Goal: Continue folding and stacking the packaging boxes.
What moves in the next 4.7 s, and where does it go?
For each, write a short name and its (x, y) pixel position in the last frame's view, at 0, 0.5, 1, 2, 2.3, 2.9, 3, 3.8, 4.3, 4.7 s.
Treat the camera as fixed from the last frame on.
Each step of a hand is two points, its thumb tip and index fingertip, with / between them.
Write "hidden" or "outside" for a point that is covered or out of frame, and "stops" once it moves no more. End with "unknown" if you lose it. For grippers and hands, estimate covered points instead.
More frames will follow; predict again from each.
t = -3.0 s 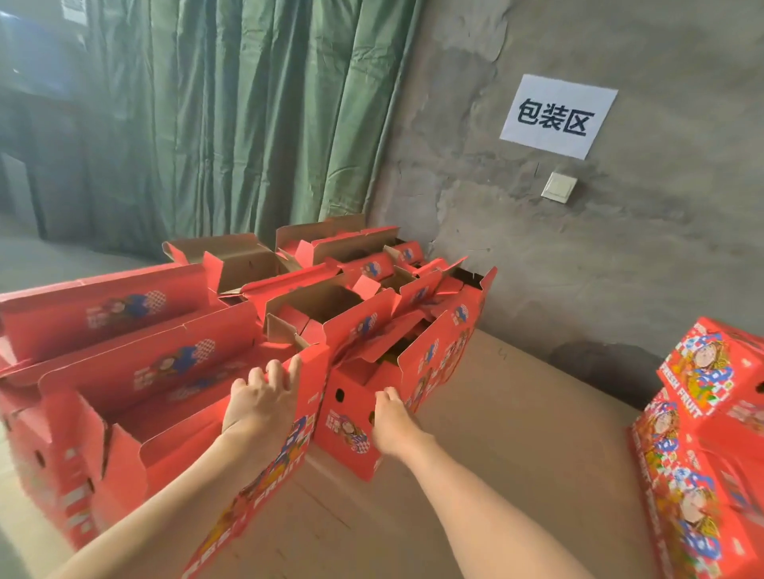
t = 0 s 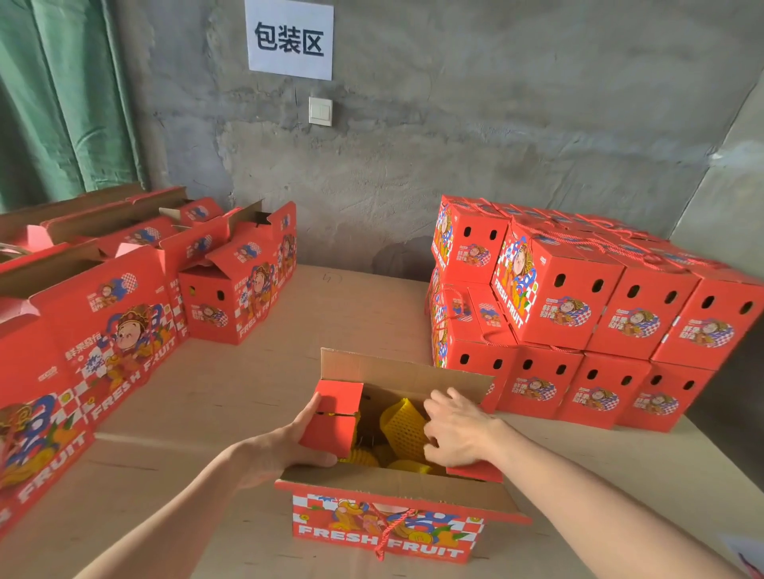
right hand: (426, 441)/(443, 439) (500, 426)/(480, 415) (499, 497)/(483, 415) (488, 429)/(480, 424) (484, 432)/(479, 436) (475, 431)/(483, 384) (475, 432)/(475, 384) (456, 425)/(448, 400) stops

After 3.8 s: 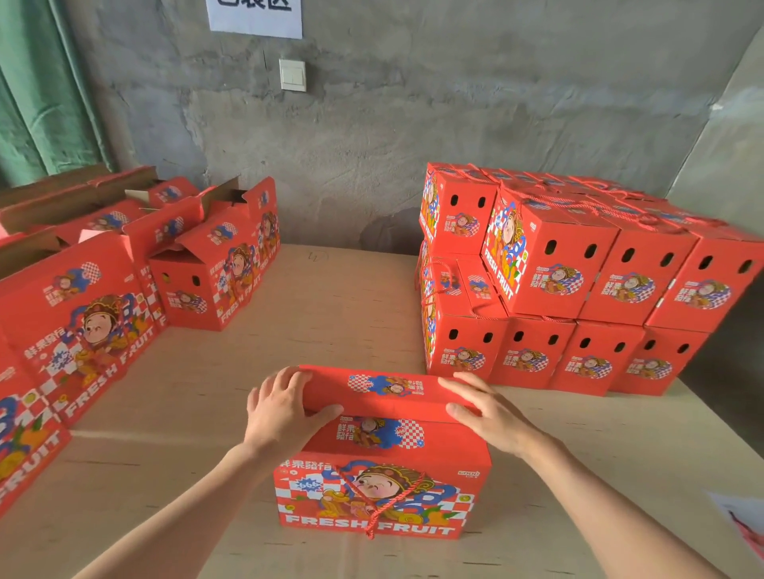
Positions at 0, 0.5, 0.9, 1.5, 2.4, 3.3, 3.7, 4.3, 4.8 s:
red fruit gift box: (380, 456) (377, 456) (377, 454) (378, 453) (378, 454) (419, 439) (422, 441) (447, 458) (435, 447)
left hand: (341, 401)/(309, 368) (343, 399)/(332, 356) (342, 399)/(336, 357) (384, 405)/(359, 366) (373, 391)/(371, 362) (366, 384)/(357, 355) (354, 435)/(375, 480) (432, 317)/(420, 339) (381, 393)/(380, 384)
right hand: (443, 405)/(434, 379) (446, 402)/(438, 377) (445, 402)/(437, 376) (444, 404)/(436, 377) (432, 402)/(415, 381) (440, 437)/(461, 398) (481, 418)/(447, 445) (414, 345)/(409, 349) (416, 302)/(425, 305)

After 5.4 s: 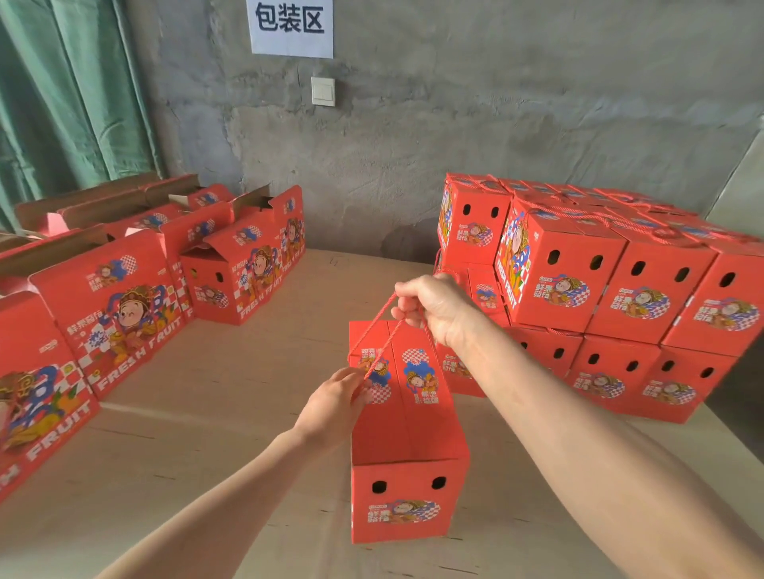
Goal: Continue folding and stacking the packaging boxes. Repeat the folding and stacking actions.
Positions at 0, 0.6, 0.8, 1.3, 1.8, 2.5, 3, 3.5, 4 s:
red fruit gift box: (405, 432) (405, 434) (407, 434) (435, 346) (490, 289) (475, 269) (475, 268) (483, 264) (487, 263)
left hand: (368, 388)/(366, 374) (374, 409)/(365, 393) (408, 449)/(392, 410) (426, 372)/(427, 283) (497, 283)/(492, 215) (460, 259)/(457, 210) (452, 269)/(471, 229) (374, 355)/(391, 347) (156, 291)/(157, 263)
right hand: (395, 292)/(398, 296) (408, 325)/(407, 332) (411, 310)/(404, 314) (451, 190)/(452, 191) (517, 110)/(521, 110) (500, 271)/(479, 234) (486, 264)/(485, 214) (455, 258)/(478, 222) (233, 319)/(227, 299)

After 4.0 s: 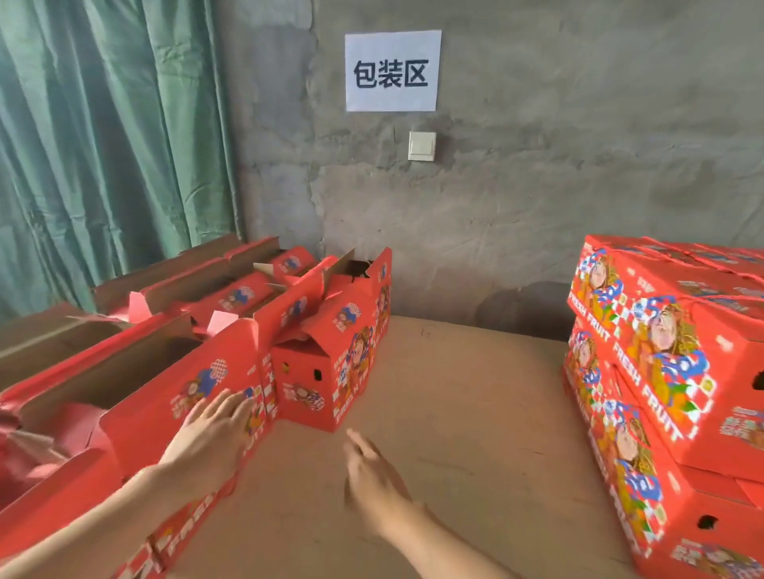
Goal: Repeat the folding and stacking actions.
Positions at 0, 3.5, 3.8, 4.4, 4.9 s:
red fruit gift box: (326, 362) outside outside outside outside
left hand: (256, 425)/(257, 380) outside outside outside outside
right hand: (358, 472)/(344, 431) outside outside outside outside

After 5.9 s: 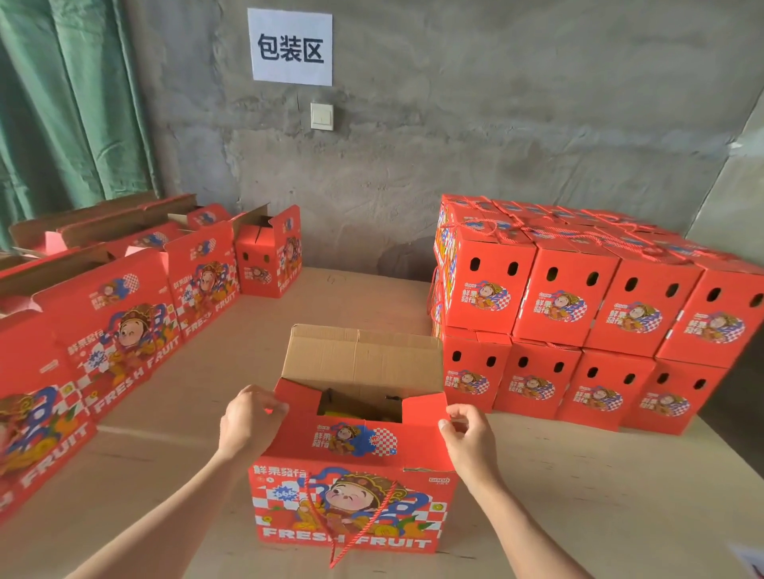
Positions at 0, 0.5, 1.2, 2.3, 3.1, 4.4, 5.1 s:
red fruit gift box: (355, 463) (359, 466) (355, 470) (355, 465) (355, 464) (382, 451) (386, 448)
left hand: (281, 402)/(281, 409) (270, 407)/(276, 407) (326, 408)/(296, 371) (345, 414)/(317, 372) (353, 400)/(348, 369) (334, 398)/(323, 418) (364, 333)/(373, 340)
right hand: (443, 421)/(445, 410) (432, 424)/(442, 386) (407, 425)/(420, 392) (418, 414)/(405, 392) (412, 410)/(396, 393) (425, 429)/(433, 448) (409, 331)/(399, 334)

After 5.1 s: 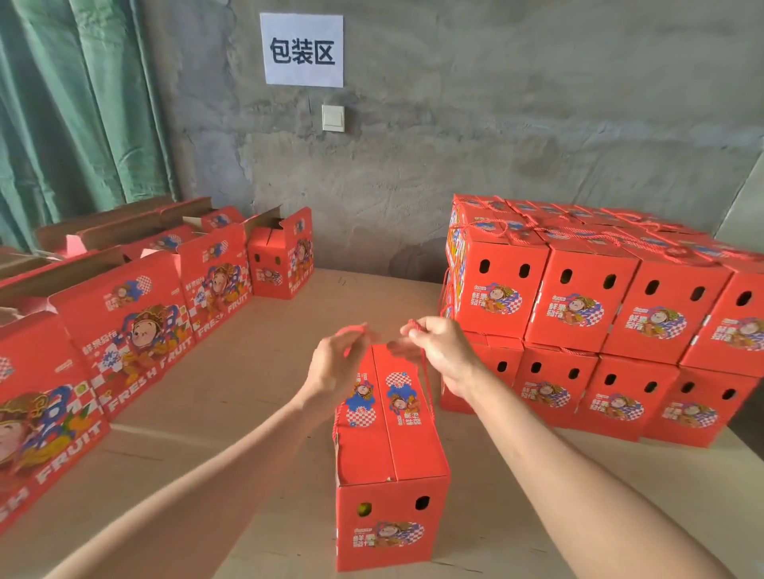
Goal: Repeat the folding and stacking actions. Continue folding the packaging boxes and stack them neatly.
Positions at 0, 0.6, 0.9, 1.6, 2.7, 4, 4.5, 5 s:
red fruit gift box: (387, 456) (385, 456) (384, 428) (372, 362) (385, 328) (425, 282) (417, 276) (406, 278)
left hand: (366, 337)/(376, 344) (354, 401)/(354, 394) (352, 390)/(351, 367) (352, 344)/(351, 340) (367, 334)/(377, 324) (380, 303)/(402, 282) (296, 304)/(295, 310) (235, 269)/(251, 243)
right hand: (412, 336)/(402, 338) (382, 314)/(380, 320) (378, 268)/(378, 271) (385, 245)/(380, 247) (392, 351)/(393, 317) (410, 293)/(421, 274) (405, 305)/(409, 278) (353, 303)/(352, 291)

